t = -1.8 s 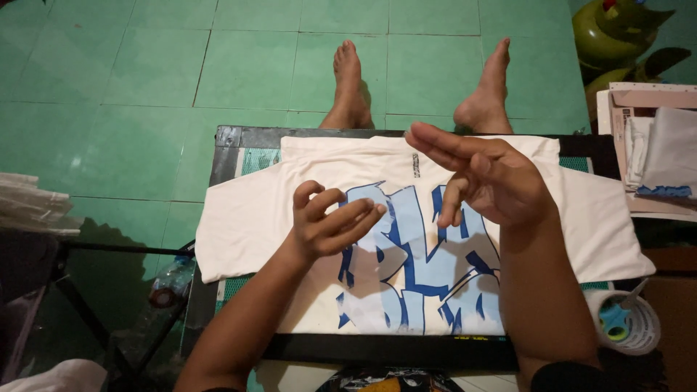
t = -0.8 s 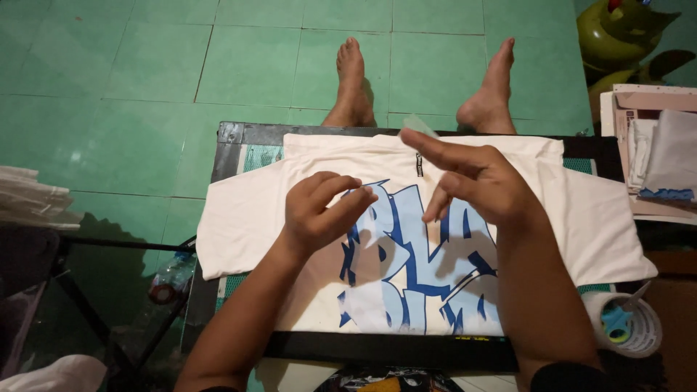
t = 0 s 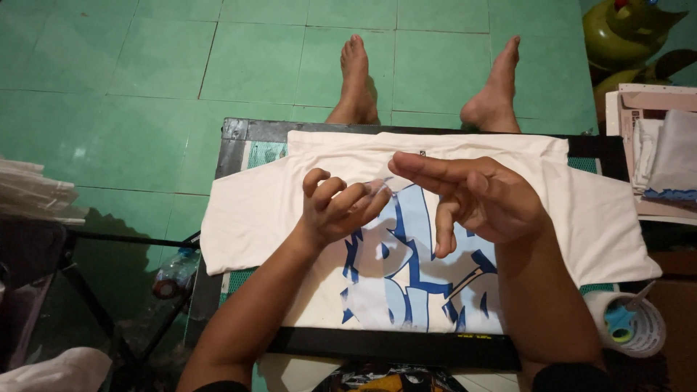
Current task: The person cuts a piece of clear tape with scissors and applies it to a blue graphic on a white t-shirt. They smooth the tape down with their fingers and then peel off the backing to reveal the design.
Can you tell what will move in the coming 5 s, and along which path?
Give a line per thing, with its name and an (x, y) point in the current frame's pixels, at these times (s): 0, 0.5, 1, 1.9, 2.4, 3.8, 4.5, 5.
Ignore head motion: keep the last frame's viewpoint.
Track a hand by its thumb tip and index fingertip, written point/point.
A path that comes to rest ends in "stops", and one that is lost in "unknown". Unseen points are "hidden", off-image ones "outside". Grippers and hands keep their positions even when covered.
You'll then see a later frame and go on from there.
piece of clear tape: (394, 174) (404, 158) (416, 145) (413, 228) (412, 226) (417, 228) (421, 221) (412, 218)
left hand: (383, 182)/(386, 191) (395, 195)/(396, 203) (389, 202)/(393, 205) (411, 253)/(407, 257) (408, 246)/(406, 252) (414, 252)/(414, 255) (415, 251)/(413, 255) (403, 244)/(407, 244)
right hand: (472, 177)/(404, 165) (473, 174)/(406, 155) (462, 186)/(421, 149) (434, 265)/(410, 228) (427, 270)/(409, 216) (444, 267)/(415, 216) (438, 251)/(417, 197) (424, 251)/(409, 196)

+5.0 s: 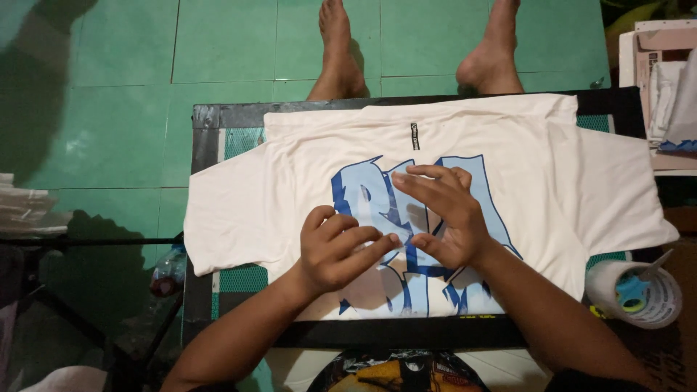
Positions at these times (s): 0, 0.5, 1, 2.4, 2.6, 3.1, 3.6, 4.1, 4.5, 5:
piece of clear tape: (400, 208) (401, 200) (401, 200) (397, 196) (395, 199) (392, 207) (384, 207) (383, 222) (390, 235) (393, 239)
left hand: (391, 237)/(395, 238) (389, 237)/(394, 234) (383, 233)/(387, 228) (380, 232)/(382, 227) (381, 232)/(383, 227) (373, 229)/(376, 221) (370, 228)/(372, 223) (377, 231)/(371, 229) (392, 224)/(386, 212) (392, 228)/(399, 231)
right hand: (414, 245)/(396, 182) (482, 190)/(415, 165) (511, 160)/(430, 146) (430, 224)/(407, 169) (416, 233)/(400, 171) (401, 237)/(389, 178) (393, 240)/(383, 188) (391, 261)/(376, 224) (406, 292)/(373, 255) (402, 296)/(369, 253)

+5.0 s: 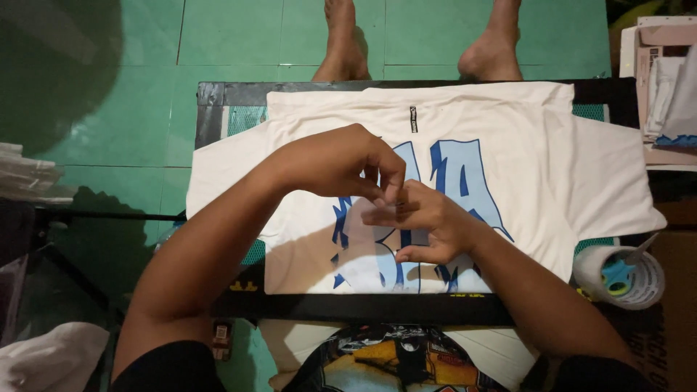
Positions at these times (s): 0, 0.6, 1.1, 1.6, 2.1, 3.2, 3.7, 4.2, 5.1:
piece of clear tape: (387, 209) (383, 215) (382, 226) (383, 227) (383, 227) (382, 209) (384, 198) (382, 187) (416, 153)
left hand: (386, 199)/(392, 201) (383, 213)/(393, 198) (382, 224)/(397, 211) (383, 223)/(400, 211) (384, 221)/(399, 211) (389, 187)/(403, 198) (380, 165)/(403, 191) (346, 138)/(400, 178) (342, 181)/(330, 145)
right hand: (392, 263)/(363, 223) (390, 275)/(360, 231) (393, 286)/(361, 248) (393, 285)/(361, 248) (392, 285)/(363, 247) (382, 253)/(370, 220) (378, 232)/(371, 202) (379, 218)/(376, 191) (469, 144)/(418, 143)

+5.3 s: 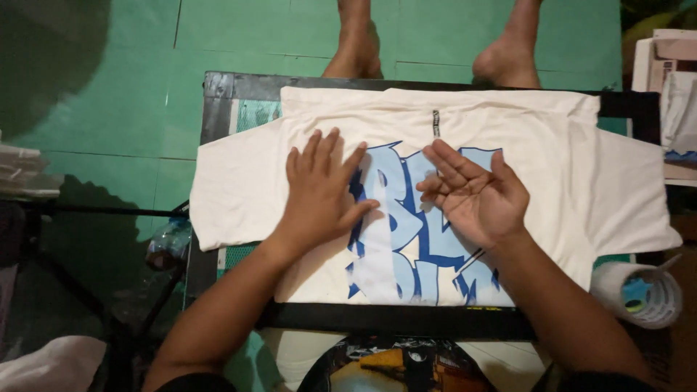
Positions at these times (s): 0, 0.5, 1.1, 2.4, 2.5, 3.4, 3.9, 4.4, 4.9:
piece of clear tape: (440, 154) (389, 173) (381, 168) (387, 160) (389, 159) (410, 144) stops
left hand: (378, 203)/(362, 145) (388, 209)/(373, 145) (392, 215)/(369, 140) (395, 215)/(370, 138) (395, 216)/(371, 138) (375, 190)/(364, 183) (370, 166)/(372, 169) (373, 167)/(372, 162) (376, 175)/(365, 151)
right hand: (499, 153)/(436, 142) (383, 225)/(379, 173) (365, 222)/(374, 169) (392, 169)/(378, 160) (395, 165)/(383, 155) (415, 156)/(405, 145) (411, 158)/(403, 148) (410, 157)/(402, 144) (410, 158)/(398, 149)

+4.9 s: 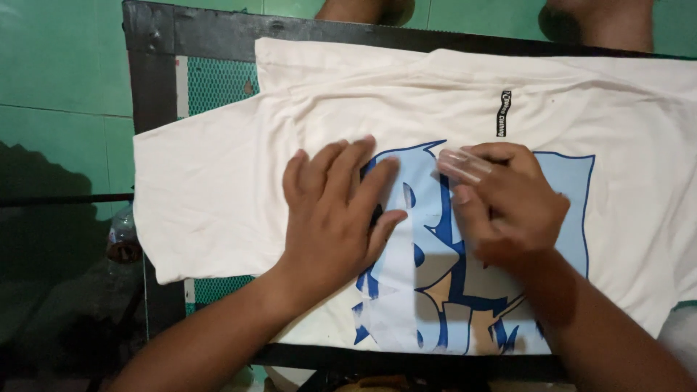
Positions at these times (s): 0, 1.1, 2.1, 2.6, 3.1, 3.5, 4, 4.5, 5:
piece of clear tape: (463, 166) (422, 184) (419, 210) (418, 200) (449, 160) (416, 207) (415, 200) (457, 159) (415, 211)
left hand: (407, 209)/(391, 164) (419, 242)/(394, 146) (417, 261)/(399, 156) (425, 252)/(407, 147) (424, 254)/(409, 143) (424, 255)/(409, 146) (423, 256)/(408, 146) (426, 259)/(409, 145) (428, 260)/(407, 152)
right hand: (462, 183)/(444, 164) (427, 205)/(406, 182) (418, 228)/(399, 210) (430, 221)/(403, 204) (474, 173)/(444, 158) (426, 222)/(404, 211) (423, 213)/(404, 198) (479, 169)/(452, 153) (427, 225)/(397, 216)

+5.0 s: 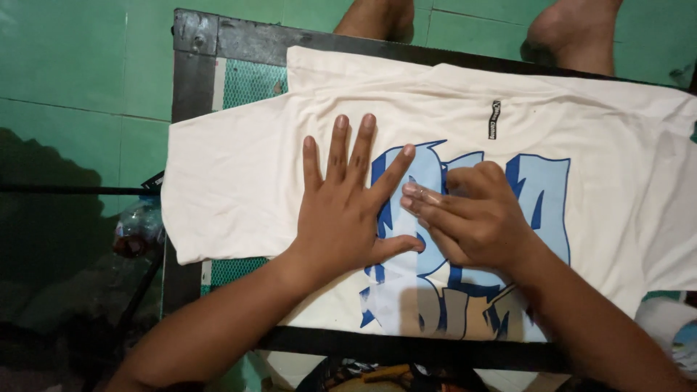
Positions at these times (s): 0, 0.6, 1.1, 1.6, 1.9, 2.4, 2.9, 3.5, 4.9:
piece of clear tape: (420, 197) (419, 191) (428, 185) (419, 193) (439, 155) (476, 134) (476, 141) stops
left hand: (429, 245)/(414, 145) (428, 249)/(412, 145) (430, 250)/(412, 145) (429, 248)/(410, 147) (428, 250)/(412, 145) (416, 199)/(405, 193) (425, 207)/(409, 185) (416, 206)/(406, 195) (426, 217)/(411, 185)
right hand: (430, 210)/(405, 201) (429, 199)/(409, 194) (434, 202)/(414, 194) (418, 201)/(407, 195) (453, 159)/(437, 157) (493, 144)/(476, 129) (495, 149)/(470, 136) (495, 149)/(467, 133) (489, 149)/(462, 136)

